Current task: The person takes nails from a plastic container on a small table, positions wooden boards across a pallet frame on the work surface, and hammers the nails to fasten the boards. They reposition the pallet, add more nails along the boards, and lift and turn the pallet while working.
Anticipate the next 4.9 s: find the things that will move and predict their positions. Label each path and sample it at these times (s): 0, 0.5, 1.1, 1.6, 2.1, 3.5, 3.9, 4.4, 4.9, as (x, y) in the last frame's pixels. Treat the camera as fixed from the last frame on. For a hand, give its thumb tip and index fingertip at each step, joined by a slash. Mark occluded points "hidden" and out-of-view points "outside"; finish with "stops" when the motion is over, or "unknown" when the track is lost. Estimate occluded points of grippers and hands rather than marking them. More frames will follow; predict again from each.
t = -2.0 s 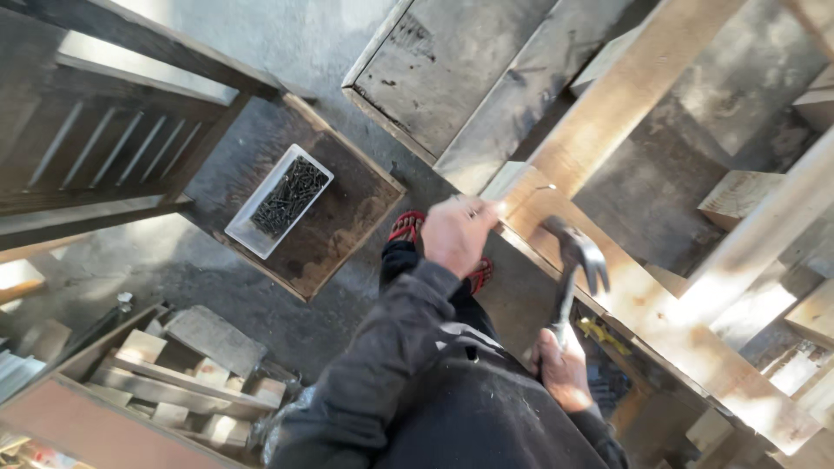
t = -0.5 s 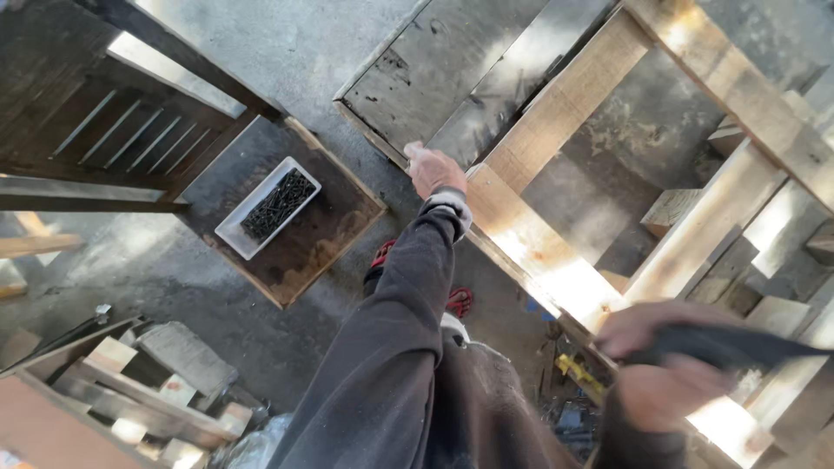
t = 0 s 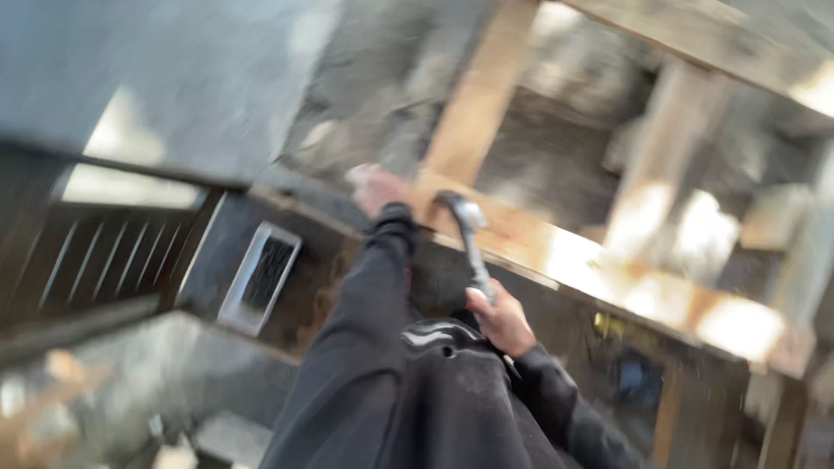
claw hammer with black grip: (473, 254) (648, 279) (664, 291) (677, 299) (713, 299) (586, 371) (580, 374) (585, 381) (613, 367)
handful of dark nails: hidden hidden hidden hidden hidden (544, 301) (551, 313) (566, 300) (577, 301)
left hand: (378, 169)/(362, 167) (434, 170)/(439, 170) (552, 280)/(545, 253) (563, 293)/(591, 269) (564, 298)/(583, 274) (553, 277)/(562, 276) (567, 293)/(577, 293) (578, 283)/(578, 284) (594, 272)/(605, 279)
right hand: (475, 296)/(479, 296) (656, 314)/(684, 316) (681, 324)/(664, 335) (689, 297)/(682, 328) (734, 317)/(720, 341) (565, 419)/(564, 408) (548, 403)/(546, 398) (553, 407)/(550, 402) (574, 397)/(569, 399)

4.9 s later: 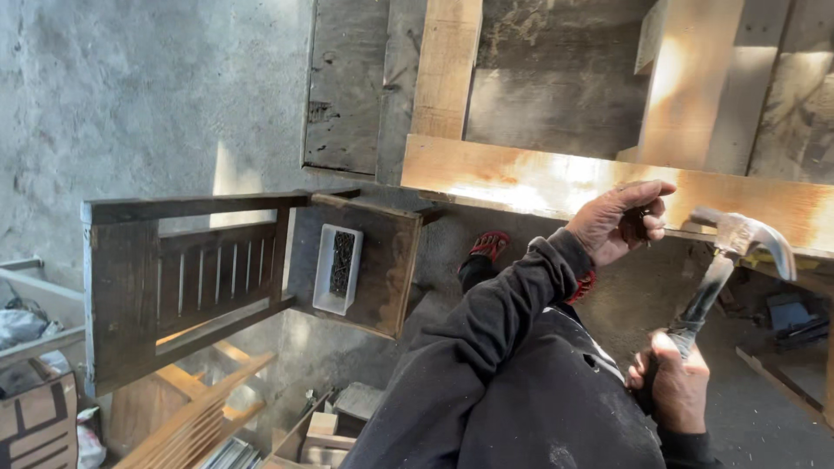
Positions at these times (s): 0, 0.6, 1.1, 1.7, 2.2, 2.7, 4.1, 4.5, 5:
claw hammer with black grip: (706, 294) (723, 298) (779, 307) (672, 314) (665, 327) (682, 345) (708, 332) (691, 321) (662, 311)
handful of dark nails: (635, 224) (661, 249) (657, 233) (653, 216) (650, 224) (659, 231) (610, 161) (611, 156) hidden
left hand: (649, 185)/(668, 190) (690, 221)/(697, 230) (709, 235)/(713, 239) (670, 212)/(683, 207) (664, 232)/(668, 224) (679, 239)/(680, 231) (632, 145)/(630, 127) (632, 144)/(633, 131) (635, 137)/(631, 138)
right hand: (657, 335)/(653, 338) (677, 335)/(671, 339) (725, 333)/(721, 346) (624, 338)/(628, 341) (623, 358)/(625, 366) (645, 367)/(637, 374) (690, 365)/(678, 370) (699, 373)/(687, 380) (632, 343)/(612, 352)

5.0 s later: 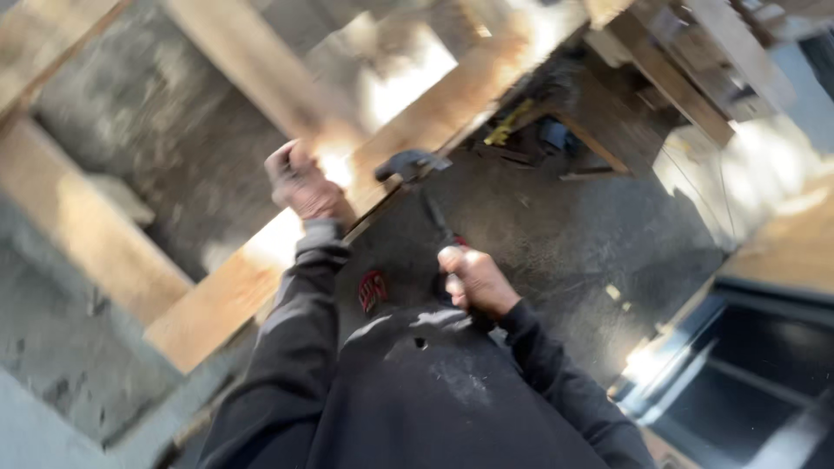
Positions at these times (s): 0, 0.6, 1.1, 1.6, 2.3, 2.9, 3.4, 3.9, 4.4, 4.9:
claw hammer with black grip: (438, 221) (493, 251) (475, 239) (425, 192) (467, 198) (407, 300) (257, 214) outside (310, 6) (310, 6)
long wooden board with dark knots: (46, 46) (46, 46) (46, 46) (46, 46) (46, 46) (46, 46) (46, 46) (46, 46) (46, 46) outside
left hand: (292, 145)/(295, 147) (462, 269)/(468, 278) (471, 231)/(470, 234) (427, 196)/(430, 205) (481, 206)/(473, 220) (409, 299)/(425, 291) (254, 178)/(291, 204) (235, 96)/(232, 109) (91, 34)/(116, 53) (53, 92)/(85, 102)
right hand: (445, 260)/(447, 275) (477, 295)/(478, 274) (481, 213)/(479, 213) (411, 127)/(414, 117) (482, 220)/(471, 216) (446, 323)/(428, 315) (358, 238)/(339, 199) (355, 53)/(362, 60) outside outside

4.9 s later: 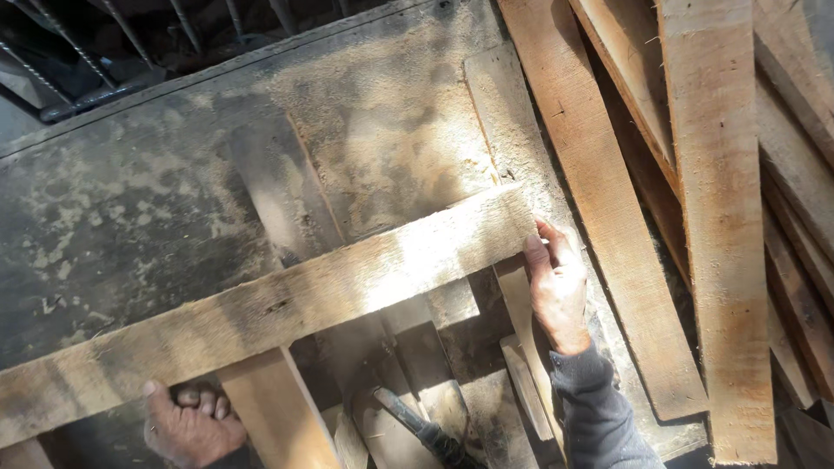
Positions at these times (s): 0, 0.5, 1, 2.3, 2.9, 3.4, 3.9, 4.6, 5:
claw hammer with black grip: (414, 421) (414, 421) (414, 421) (414, 421) (436, 415) (444, 403) (564, 411) (555, 340) (632, 333)
handful of dark nails: hidden hidden hidden (466, 233) (415, 462) outside (425, 381) (468, 221) (497, 215)
long wooden board with dark knots: (267, 313) (294, 317) (317, 314) (291, 314) (239, 298) stops
left hand: (145, 388)/(171, 386) (506, 299)/(461, 209) (501, 277)/(460, 197) (507, 249)/(479, 204) (412, 430)/(423, 404) outside (415, 354)/(438, 348) (491, 212)/(489, 203) (521, 205)/(519, 197)
right hand: (528, 241)/(534, 221) (498, 274)/(511, 253) (506, 288)/(516, 267) (521, 313)/(547, 293) (450, 450)/(456, 417) (461, 458)/(462, 436) outside/(548, 463) (556, 391)/(556, 369) (596, 380)/(594, 365)

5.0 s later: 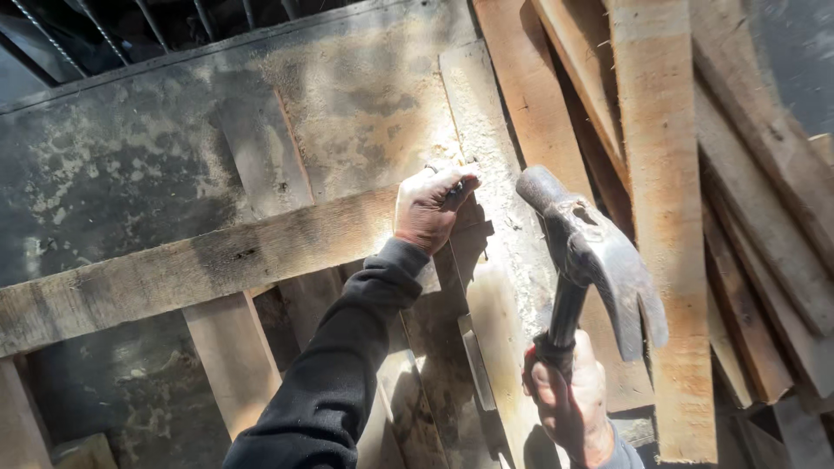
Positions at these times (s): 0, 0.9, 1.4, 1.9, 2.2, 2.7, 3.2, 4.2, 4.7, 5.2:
claw hammer with black grip: (567, 306) (533, 265) (529, 272) (553, 243) (550, 239) (268, 291) (190, 334) (66, 382) (45, 386) (167, 398)
handful of dark nails: (455, 191) (402, 159) (393, 149) (386, 138) (290, 209) (119, 335) outside outside outside outside
long wooden board with dark knots: (208, 264) (208, 264) (208, 264) (208, 264) (208, 264) (208, 264) (208, 264) (161, 241) (152, 249) (122, 266)
left hand: (477, 183)/(475, 175) (407, 142)/(400, 119) (399, 140)/(405, 139) (393, 133)/(400, 130) (399, 112)/(403, 105) (87, 300)/(100, 297) outside outside outside outside
right hand: (531, 348)/(535, 338) (547, 307)/(550, 302) (549, 303)/(552, 302) (558, 280)/(553, 300) (566, 285)/(561, 288) (299, 341)/(304, 338) (214, 366)/(232, 373) (102, 383)/(95, 401) (88, 389)/(71, 410) (187, 448)/(202, 442)

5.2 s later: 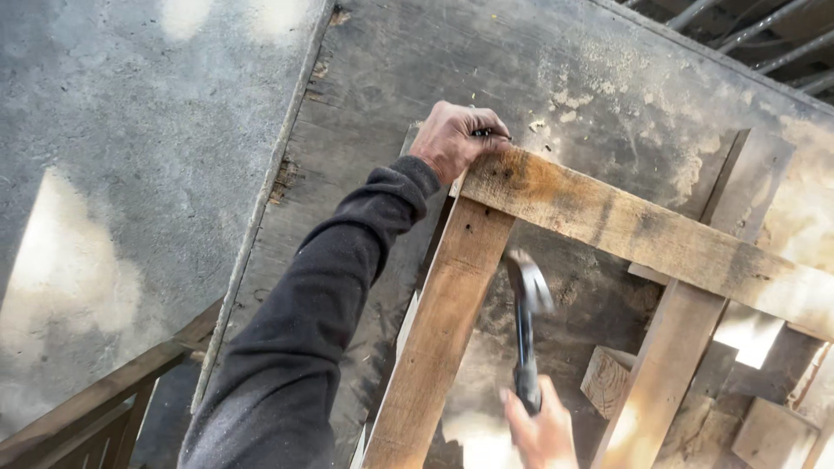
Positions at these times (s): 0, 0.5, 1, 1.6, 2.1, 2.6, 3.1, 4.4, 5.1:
claw hammer with black grip: (525, 339) (539, 320) (547, 266) (550, 255) (614, 247) (563, 227) (562, 271) (653, 237) (645, 210)
handful of dark nails: (483, 133) (483, 131) (484, 129) (469, 151) (482, 148) (483, 146) (468, 132) (463, 123) (429, 191)
long wooden board with dark knots: (697, 255) (701, 255) (708, 257) (720, 259) stops
left hand: (507, 148)/(506, 135) (510, 144)/(510, 136) (507, 133)/(502, 126) (487, 134)/(480, 126) (497, 136)/(494, 128) (497, 139)/(494, 130) (485, 127)/(481, 115) (492, 129)/(494, 129) (434, 179)/(430, 182)
right hand: (504, 387)/(516, 389) (519, 375)/(528, 375) (535, 308)/(534, 315) (547, 305)/(542, 313) (589, 304)/(577, 292) (572, 277)/(567, 285) (559, 316)/(551, 326) (582, 283)/(586, 284) (646, 289)/(627, 299)

